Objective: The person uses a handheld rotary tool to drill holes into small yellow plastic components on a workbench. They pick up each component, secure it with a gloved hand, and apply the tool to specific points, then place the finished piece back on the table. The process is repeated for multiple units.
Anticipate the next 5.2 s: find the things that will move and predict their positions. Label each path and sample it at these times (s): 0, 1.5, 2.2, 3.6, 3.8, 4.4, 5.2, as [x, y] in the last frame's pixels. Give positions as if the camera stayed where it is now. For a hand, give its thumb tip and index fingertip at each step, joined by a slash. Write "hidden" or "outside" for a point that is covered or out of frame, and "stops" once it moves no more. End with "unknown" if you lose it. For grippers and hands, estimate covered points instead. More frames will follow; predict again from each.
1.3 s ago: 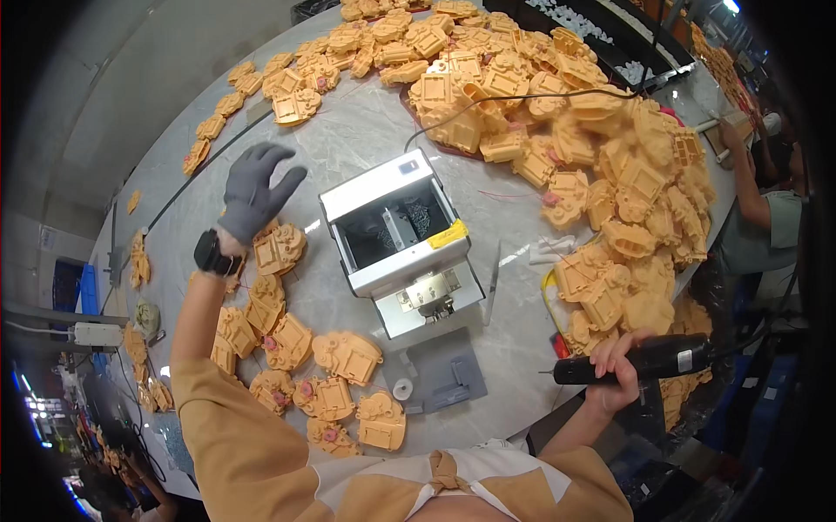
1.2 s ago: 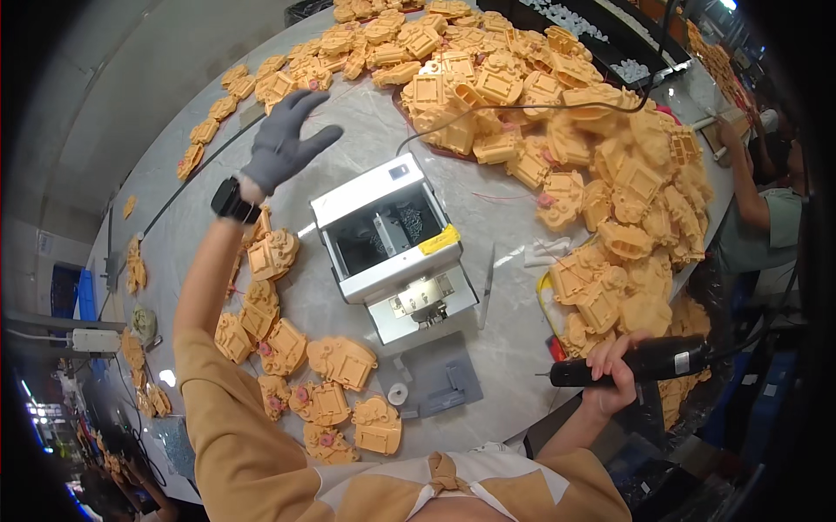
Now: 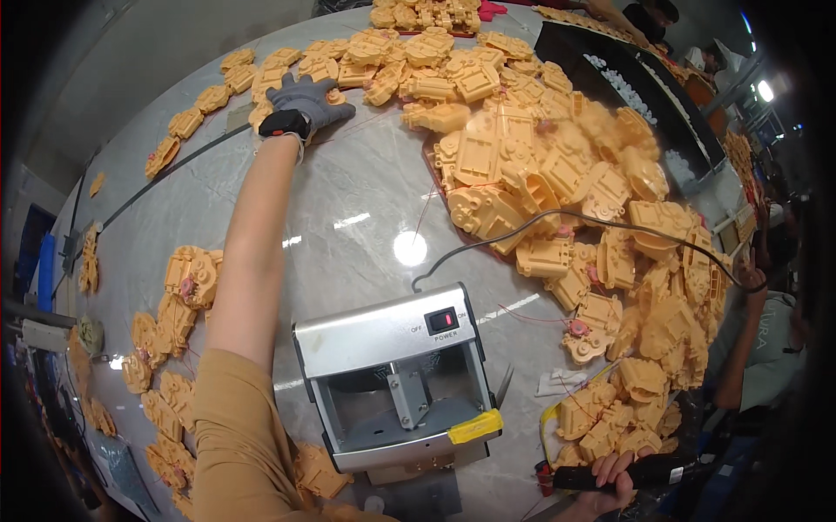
black corded electric screwdriver: [619, 474] outside hidden hidden hidden hidden outside
right hand: [625, 474]/[644, 448] outside unknown

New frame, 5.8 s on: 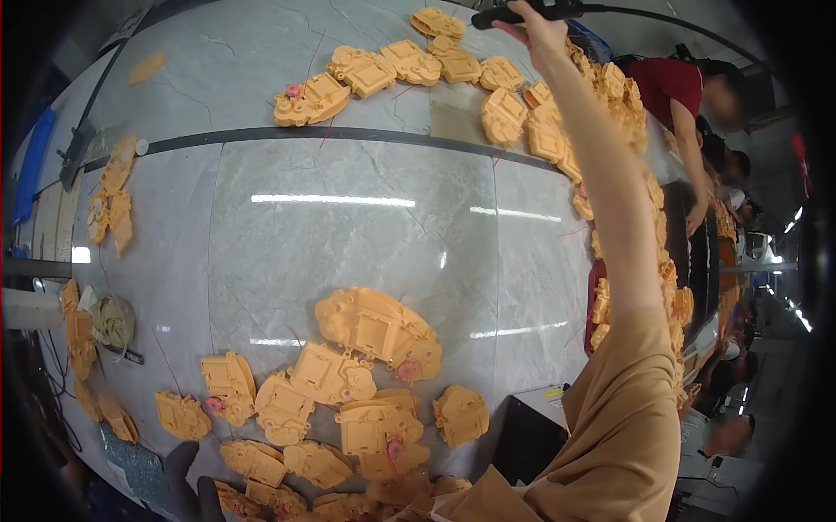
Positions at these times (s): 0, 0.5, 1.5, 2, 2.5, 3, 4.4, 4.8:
black corded electric screwdriver: [525, 12] [507, 143] [642, 289] [646, 310] [656, 323] [673, 360] [697, 443] [656, 511]
yellow plastic toy housing: [438, 23] [438, 23] [438, 23] [439, 40] [411, 97] [386, 136] [441, 289] [441, 289]
yellow plastic toy housing: [455, 60] [395, 116] [363, 223] [363, 223] [363, 223] [363, 223] hidden hidden
yellow housing with pink gear: [311, 102] [311, 102] [311, 102] [311, 102] [311, 102] [311, 102] [311, 102] [226, 148]
yellow plastic toy housing: [362, 72] [362, 72] [362, 72] [362, 72] [362, 72] [362, 72] [263, 246] [265, 275]
yellow plastic toy housing: [410, 63] [410, 63] [410, 63] [410, 63] [367, 107] [314, 172] hidden hidden
left hand: [208, 477]/[184, 445] [352, 154]/[337, 89] [466, 47]/[457, 11] [448, 57]/[449, 24] [412, 113]/[427, 83] [390, 156]/[402, 126] [296, 196]/[261, 147] [257, 151]/[229, 122]
right hand: [514, 5]/[518, 5] [499, 146]/[491, 131] [665, 305]/[654, 269] [671, 325]/[667, 297] [686, 342]/[672, 302] [700, 379]/[688, 334] [710, 464]/[716, 414] outside/[673, 491]

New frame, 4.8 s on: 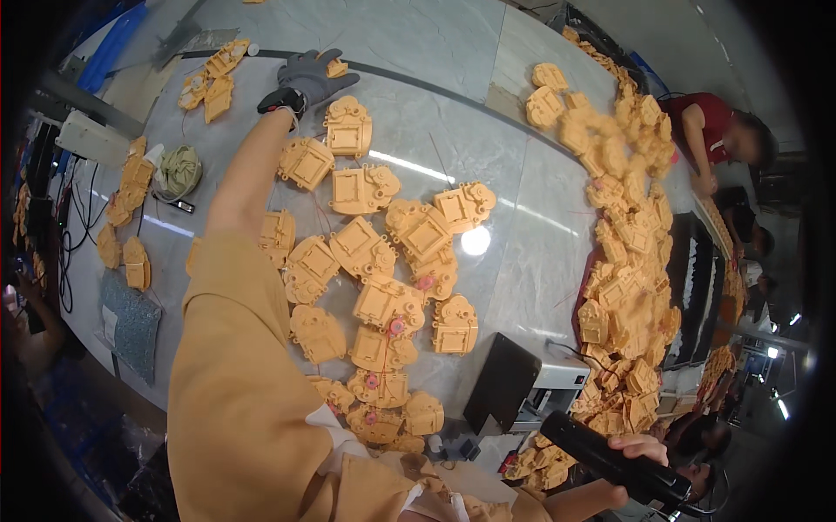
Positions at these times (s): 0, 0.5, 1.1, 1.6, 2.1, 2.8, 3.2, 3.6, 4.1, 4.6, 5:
black corded electric screwdriver: [617, 462] [588, 487] outside outside outside outside [503, 508] [502, 476] [499, 466] stops
yellow housing with pink gear: [325, 69] [330, 131] hidden hidden hidden hidden hidden hidden hidden hidden hidden
yellow plastic toy housing: hidden hidden hidden hidden hidden hidden hidden hidden [646, 240] [608, 225] [503, 273]
left hand: [355, 76]/[336, 50] [357, 147]/[334, 110] [353, 274]/[337, 215] [426, 319]/[424, 277] [302, 319]/[276, 286] [379, 416]/[383, 404] [371, 466]/[379, 442] [366, 452]/[370, 434] [621, 255]/[648, 213] [593, 222]/[612, 200] [472, 270]/[499, 239]
right hand: [612, 493]/[634, 449] [596, 512]/[608, 472] outside outside outside outside [499, 501]/[513, 497] [499, 468]/[522, 465] [495, 455]/[515, 458] [494, 449]/[508, 453] [492, 449]/[510, 450]

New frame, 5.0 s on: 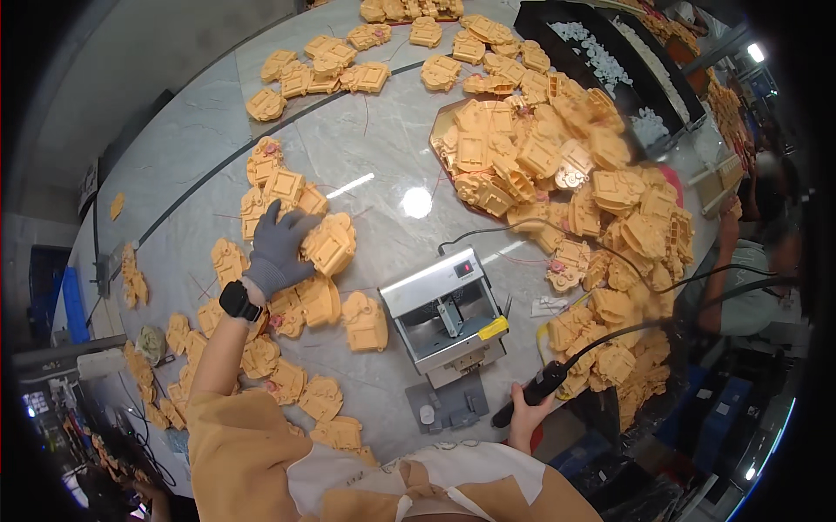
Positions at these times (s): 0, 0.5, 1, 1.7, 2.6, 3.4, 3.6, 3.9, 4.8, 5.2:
black corded electric screwdriver: [530, 394] [547, 392] [559, 382] [552, 385] [587, 382] [556, 390] [552, 398] [532, 418] [533, 418] [534, 426]
yellow plastic toy housing: [328, 243] [339, 256] stops
yellow plastic toy housing: [266, 104] [266, 104] [266, 104] [266, 104] [266, 104] [161, 258] [165, 279] stops
yellow plastic toy housing: hidden hidden hidden [265, 66] [253, 84] [177, 239] [178, 255] stops
yellow plastic toy housing: hidden hidden hidden [260, 95] [250, 125] [211, 240] stops
left hand: [317, 259]/[316, 219] [327, 87]/[301, 52] [362, 84]/[339, 61] [230, 221]/[218, 214] [272, 94]/[257, 81] [193, 247]/[182, 244] [197, 266]/[186, 261] [202, 266]/[189, 263] [236, 424]/[213, 411] [280, 444]/[251, 427]
right hand: [514, 386]/[541, 374] [532, 383]/[557, 367] [544, 373]/[571, 359] [539, 377]/[563, 359] [569, 376]/[585, 370] [542, 381]/[565, 366] [540, 385]/[561, 375] [515, 413]/[533, 399] [518, 418]/[539, 399] [518, 425]/[541, 407]

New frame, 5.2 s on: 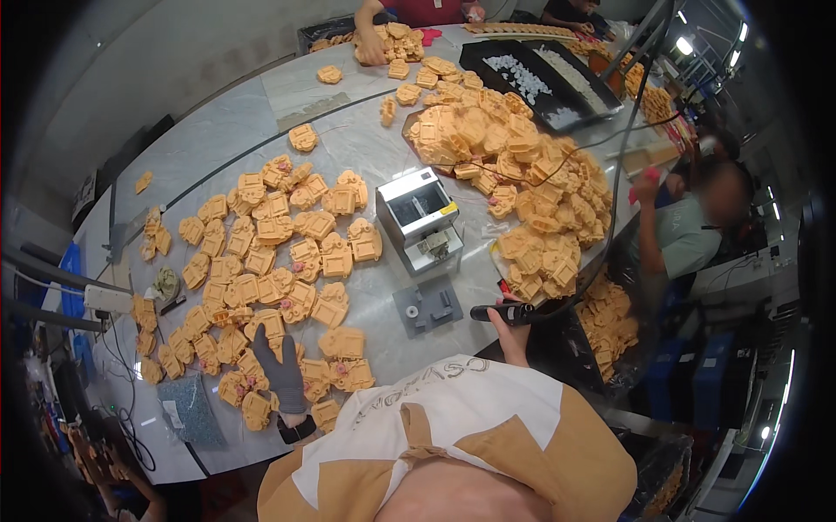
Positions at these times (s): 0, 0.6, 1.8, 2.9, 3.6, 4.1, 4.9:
yellow plastic toy housing: hidden hidden [302, 393] [363, 352] [432, 297] [435, 303] [429, 303]
left hand: [287, 339]/[262, 326] [358, 334]/[332, 313] [340, 387]/[304, 391] [374, 360]/[343, 352] [429, 315]/[430, 280] [432, 318]/[432, 285] [402, 342]/[377, 313]
right hand: [489, 313]/[505, 297] [492, 311]/[508, 293] [479, 312]/[497, 290] [496, 310]/[519, 292] [493, 310]/[519, 291] [497, 310]/[524, 293] [495, 293]/[515, 278]

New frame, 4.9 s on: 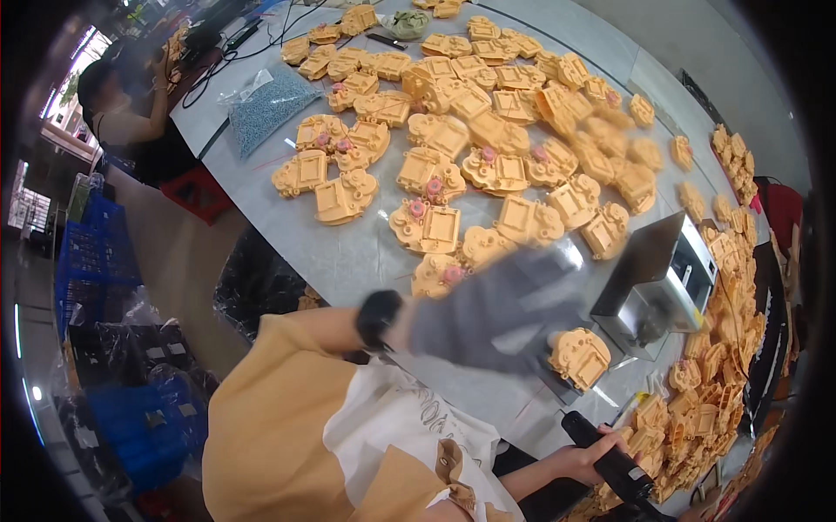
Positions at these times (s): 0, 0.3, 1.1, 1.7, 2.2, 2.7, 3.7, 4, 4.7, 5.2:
black corded electric screwdriver: [609, 458] [617, 455] [612, 456] [614, 455] [612, 452] [613, 458] [611, 455] [607, 458] [704, 424] [717, 342]
yellow plastic toy housing: [346, 64] [346, 64] [357, 57] [409, 56] [523, 165] [504, 218] [498, 213] stops
left hand: [524, 348]/[563, 291] [347, 73]/[327, 54] [375, 69]/[348, 47] [402, 93]/[402, 37] [494, 211]/[522, 123] [481, 250]/[500, 198] [346, 185]/[324, 154] [349, 180]/[333, 147] [554, 388]/[593, 349] [550, 379]/[584, 374]
right hand: [618, 435]/[638, 447] [629, 432]/[649, 445] [626, 434]/[636, 437] [623, 434]/[624, 436] [619, 427]/[647, 440] [623, 432]/[646, 444] [618, 432]/[642, 442] [611, 433]/[637, 443] [712, 402]/[722, 403] [703, 318]/[723, 318]

